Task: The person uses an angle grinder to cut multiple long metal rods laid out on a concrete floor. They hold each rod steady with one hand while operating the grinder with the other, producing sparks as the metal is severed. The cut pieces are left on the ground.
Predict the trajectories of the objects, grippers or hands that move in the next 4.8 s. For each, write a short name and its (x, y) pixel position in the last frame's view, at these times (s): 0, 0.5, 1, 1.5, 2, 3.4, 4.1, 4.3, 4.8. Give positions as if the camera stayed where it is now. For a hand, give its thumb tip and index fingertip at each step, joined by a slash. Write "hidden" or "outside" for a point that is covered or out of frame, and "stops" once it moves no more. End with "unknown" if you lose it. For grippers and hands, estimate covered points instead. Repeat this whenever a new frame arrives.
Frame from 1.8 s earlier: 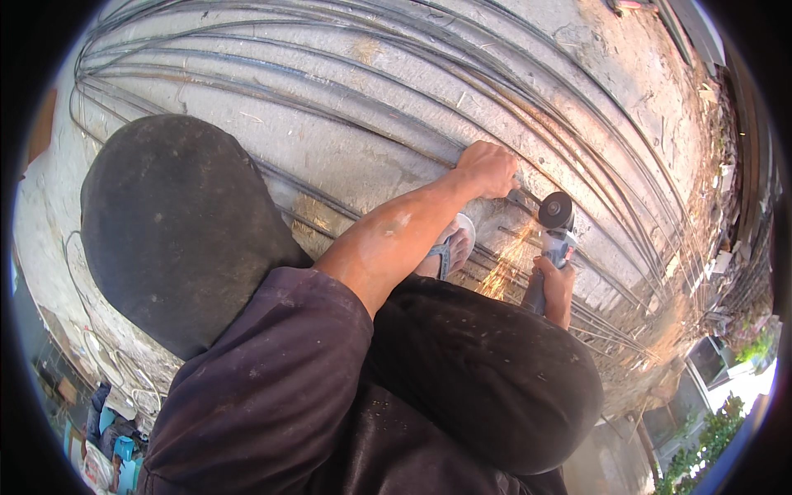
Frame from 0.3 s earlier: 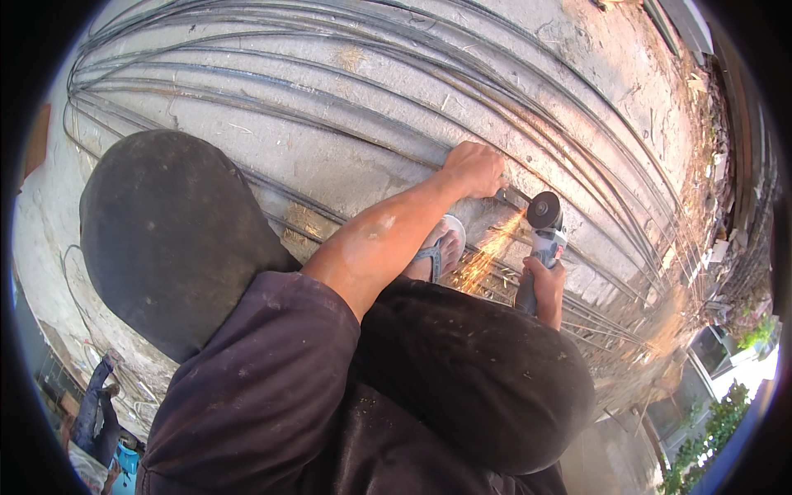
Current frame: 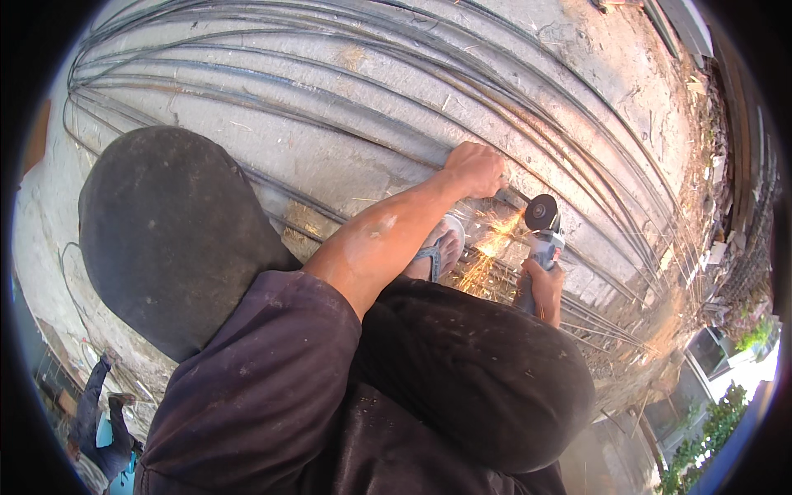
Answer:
left hand: (504, 187)/(486, 180) (506, 188)/(488, 180) (505, 187)/(489, 178) (505, 188)/(487, 180) (505, 186)/(489, 181) (491, 162)/(466, 154) (500, 175)/(486, 166) stops

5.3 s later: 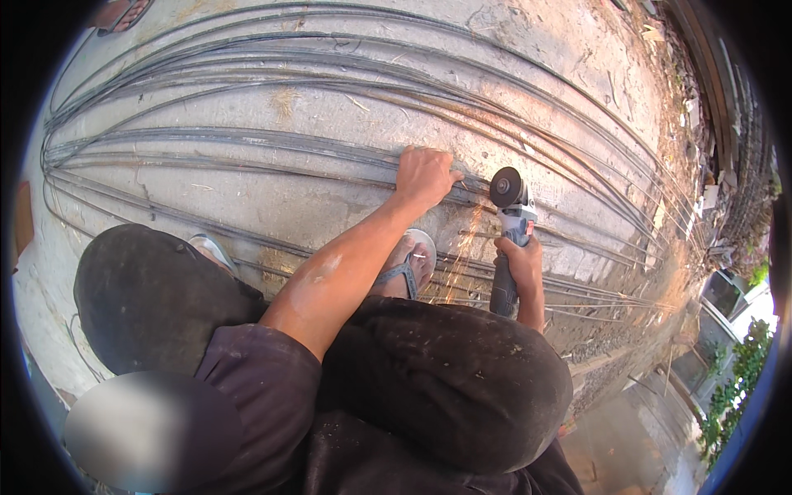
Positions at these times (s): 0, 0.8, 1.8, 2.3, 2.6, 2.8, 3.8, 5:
angle grinder: (514, 229) (514, 228) (518, 219) (521, 222) (521, 215) (528, 217) (521, 226) (519, 225)
right hand: (501, 240)/(506, 241) (501, 237)/(505, 237) (506, 232)/(510, 232) (507, 237)/(510, 238) (514, 232)/(517, 233) (512, 229)/(516, 228) (507, 240)/(511, 241) (506, 241)/(509, 242)

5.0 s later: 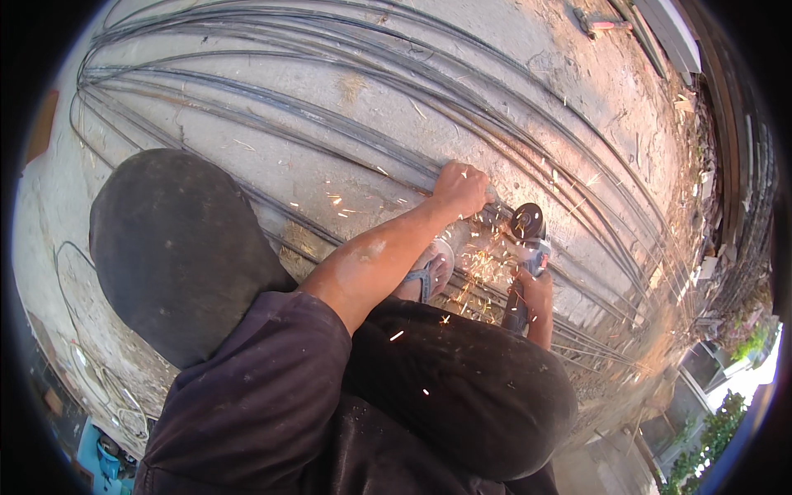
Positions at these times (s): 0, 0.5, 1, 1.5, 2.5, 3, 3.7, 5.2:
angle grinder: (532, 257) (534, 252) (532, 261) (534, 252) (535, 250) (533, 259) (532, 259) (541, 350)
bunch of long steel rods: (416, 161) (415, 161) (416, 161) (413, 158) (416, 160) (414, 158) (413, 159) (476, 218)
left hand: (492, 200)/(476, 190) (491, 201)/(474, 192) (493, 200)/(474, 191) (493, 201)/(474, 191) (492, 201)/(473, 192) (493, 201)/(475, 193) (492, 204)/(474, 194) (531, 246)/(533, 238)
right hand: (517, 270)/(519, 271) (521, 263)/(522, 267) (518, 270)/(521, 270) (520, 264)/(523, 267) (522, 261)/(525, 263) (519, 270)/(521, 273) (518, 271)/(522, 273) (531, 348)/(526, 348)

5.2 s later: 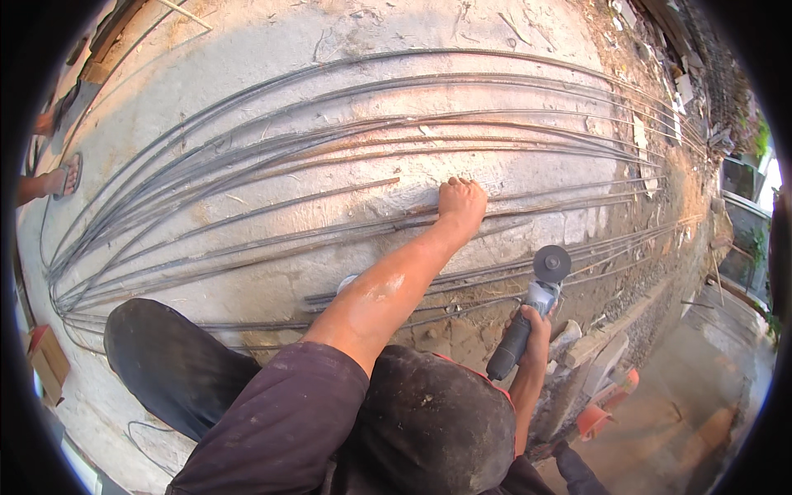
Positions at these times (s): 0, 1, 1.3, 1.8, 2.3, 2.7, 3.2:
angle grinder: (538, 302) (480, 259) (475, 257) (474, 251) (473, 237) stops
bunch of long steel rods: (390, 222) (321, 229) (319, 229) (322, 230) (318, 225) stops
left hand: (461, 208)/(460, 199) (410, 219)/(396, 219) stops
right hand: (525, 308)/(523, 308) (469, 276)/(478, 264) (464, 275)/(475, 263) (464, 270)/(472, 259) (465, 258)/(471, 254) (469, 262)/(474, 258) (468, 256)/(475, 253)

